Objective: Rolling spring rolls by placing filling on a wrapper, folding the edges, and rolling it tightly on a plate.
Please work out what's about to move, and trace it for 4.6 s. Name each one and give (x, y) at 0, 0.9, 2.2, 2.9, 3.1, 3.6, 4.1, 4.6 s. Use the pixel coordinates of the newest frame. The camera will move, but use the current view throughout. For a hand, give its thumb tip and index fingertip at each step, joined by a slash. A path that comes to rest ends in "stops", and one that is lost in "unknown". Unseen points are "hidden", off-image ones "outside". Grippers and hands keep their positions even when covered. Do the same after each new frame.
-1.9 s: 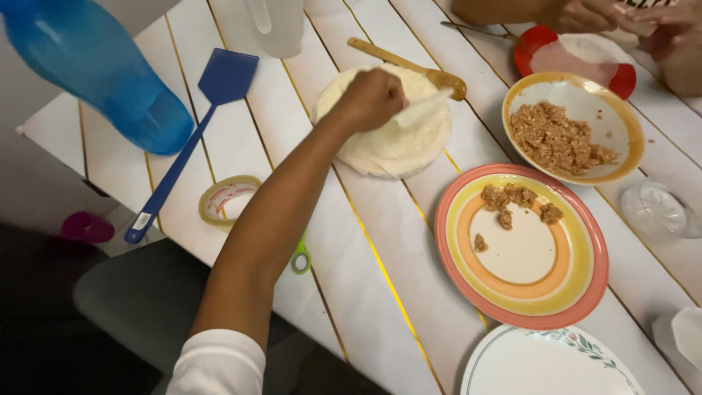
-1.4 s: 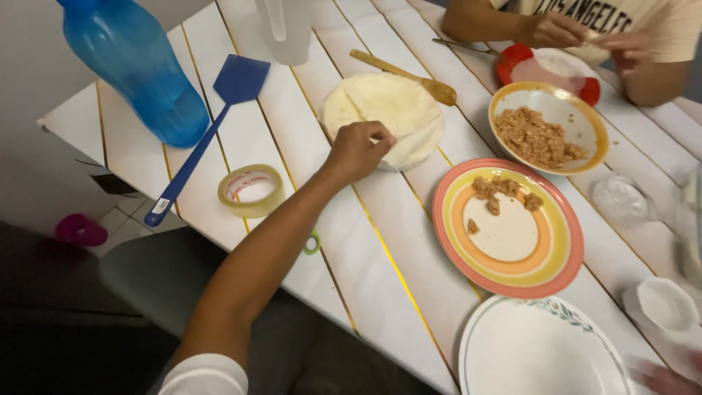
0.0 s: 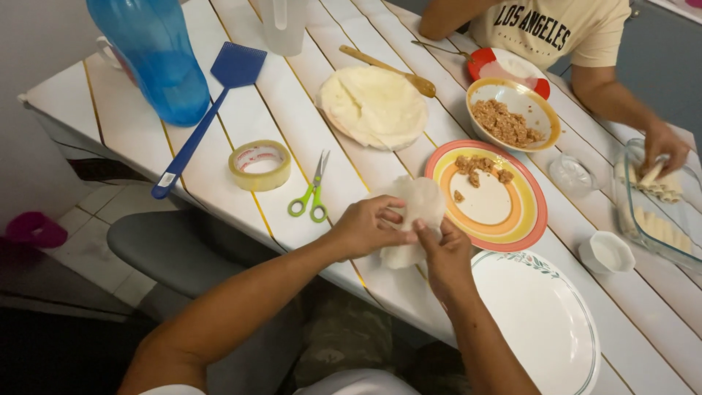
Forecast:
thin round spring roll wrapper: (415, 219) (394, 231) (374, 175) (315, 146) (316, 143) (328, 152) (405, 249) (448, 280)
thin round spring roll wrapper: (417, 217) (415, 245) (480, 208) (418, 151) (404, 107) (376, 107) stops
left hand: (411, 239)/(403, 207) (389, 216)/(393, 203) (355, 156)/(354, 151) (316, 130)/(318, 123) (319, 128)/(317, 129) (339, 146)/(339, 147) (401, 225)/(405, 219) (436, 275)/(437, 258)
right hand: (416, 217)/(416, 211) (417, 248)/(427, 229) (517, 206)/(521, 209) (437, 137)/(439, 130) (421, 96)/(430, 91) (392, 161)/(405, 154) (443, 255)/(442, 237) (488, 292)/(494, 272)

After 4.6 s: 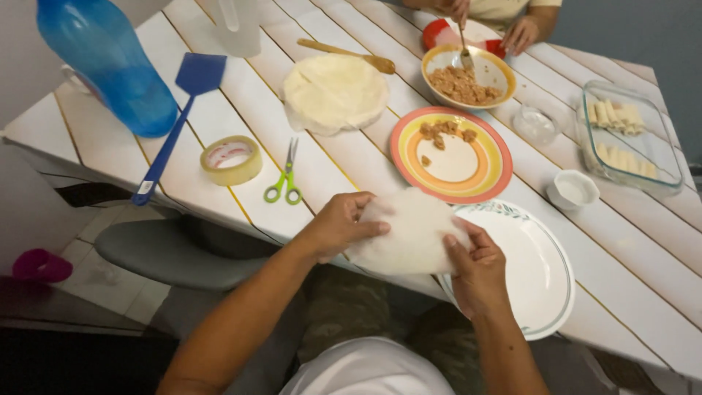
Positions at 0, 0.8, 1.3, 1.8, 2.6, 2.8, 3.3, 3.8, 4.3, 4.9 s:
thin round spring roll wrapper: (408, 233) (497, 285) (482, 281) (471, 271) (459, 273) (459, 271) (469, 278) (477, 274) (456, 270) (494, 280)
left hand: (391, 227)/(393, 213) (498, 303)/(500, 271) (469, 251)/(461, 242) (456, 243)/(453, 237) (447, 247)/(445, 241) (441, 241)/(440, 239) (447, 255)/(446, 250) (464, 255)/(464, 249) (447, 253)/(446, 243) (476, 291)/(467, 264)
right hand: (448, 238)/(454, 220) (582, 294)/(514, 250) (574, 288)/(515, 245) (493, 278)/(504, 254) (519, 270)/(501, 252) (487, 289)/(505, 257) (495, 288)/(520, 251) (518, 275)/(534, 229) (500, 277)/(517, 238) (518, 282)/(545, 229)

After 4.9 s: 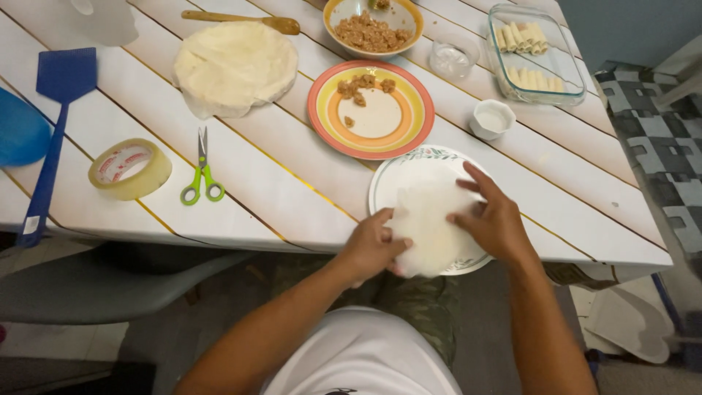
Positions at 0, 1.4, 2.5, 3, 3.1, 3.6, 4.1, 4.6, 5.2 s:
small lump of meat filling: (349, 121) (349, 121) (349, 121) (349, 121) (349, 121) (349, 121) (349, 121) (361, 120) (425, 214)
left hand: (412, 243)/(402, 218) (389, 245)/(391, 238) (374, 240)/(377, 229) (345, 252)/(347, 252) (373, 284)/(366, 294) (413, 336)/(384, 359) (323, 205)/(330, 198) (318, 200)/(322, 191) (343, 208)/(347, 196)
right hand: (449, 223)/(464, 167) (460, 197)/(474, 160) (464, 203)/(479, 169) (473, 210)/(486, 180) (472, 209)/(483, 183) (444, 196)/(451, 171) (344, 131)/(356, 115) (359, 120)/(358, 117) (431, 216)/(419, 207)

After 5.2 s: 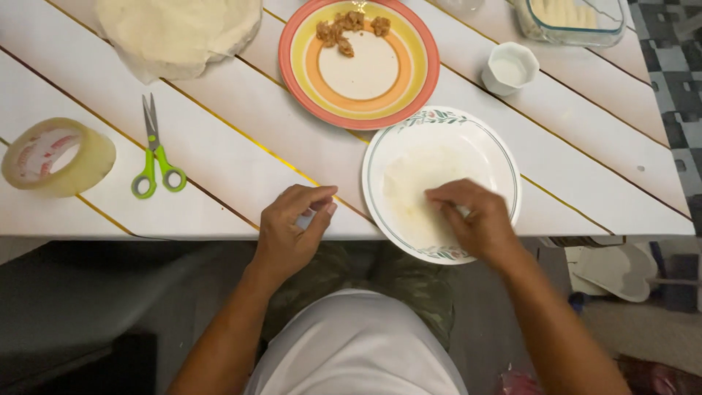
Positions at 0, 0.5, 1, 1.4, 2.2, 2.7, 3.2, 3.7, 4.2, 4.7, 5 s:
small lump of meat filling: (431, 201) (425, 207) (429, 215) stops
larger lump of meat filling: (346, 48) (346, 48) (346, 48) (346, 48) (346, 48) (351, 51) (367, 82) (362, 90) (365, 95) stops
left hand: (333, 206)/(337, 190) (382, 210)/(387, 194) (417, 222)/(418, 213) (420, 222)/(418, 219) (362, 201)/(363, 190) (350, 192)/(347, 180) (332, 143)/(332, 125) (364, 100)/(362, 80) (358, 97)/(360, 89) (354, 102)/(356, 96) (351, 98)/(351, 94)
right hand: (438, 204)/(425, 195) (436, 216)/(435, 195) (441, 230)/(434, 214) (432, 234)/(428, 213) (352, 71)/(363, 51) (337, 43)/(345, 53) (354, 87)/(354, 81) (356, 100)/(351, 89) (366, 104)/(365, 95) stops

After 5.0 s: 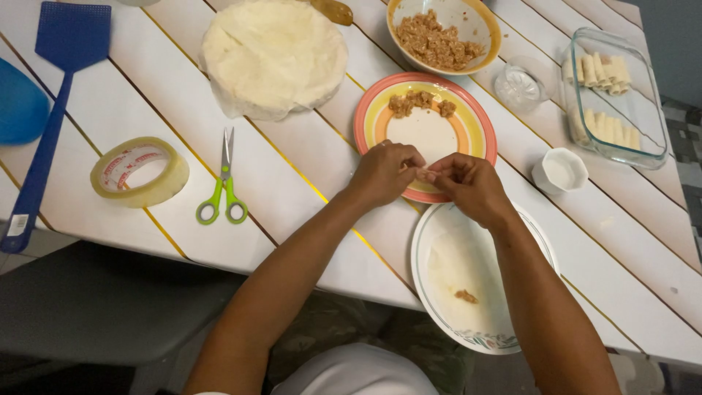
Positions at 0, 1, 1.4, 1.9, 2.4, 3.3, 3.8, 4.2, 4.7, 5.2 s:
larger lump of meat filling: (424, 172) (408, 168) (401, 167) stops
left hand: (418, 171)/(419, 168) (433, 200)/(440, 187) (455, 289)/(474, 267) (472, 292)/(491, 269) (464, 307)/(471, 288) (471, 301)/(469, 295) (474, 304)/(477, 297) (475, 300)/(474, 297) (437, 274)/(452, 256) (390, 210)/(398, 195)
right hand: (428, 178)/(429, 172) (459, 225)/(460, 215) (471, 289)/(471, 276) (499, 296)/(495, 282) (494, 318)/(486, 300) (482, 311)/(478, 294) (504, 321)/(499, 295) (499, 323)/(493, 303) (508, 319)/(503, 300) (474, 272)/(478, 254)

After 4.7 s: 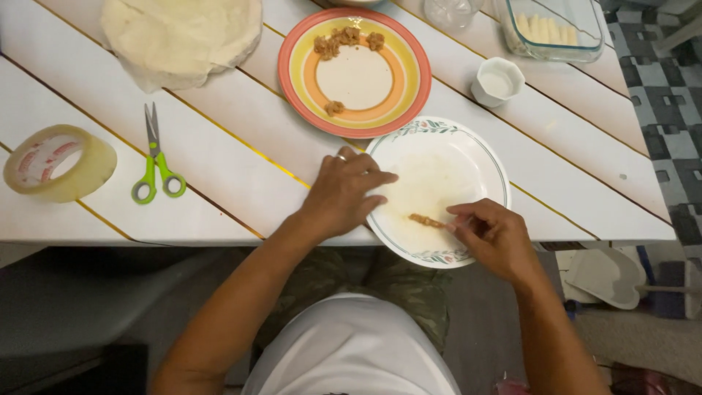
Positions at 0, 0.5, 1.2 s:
left hand: (381, 201)/(391, 180) (323, 148)/(327, 132) (326, 116)/(321, 102)
right hand: (457, 230)/(450, 213) (414, 191)/(416, 173) (339, 108)/(337, 102)

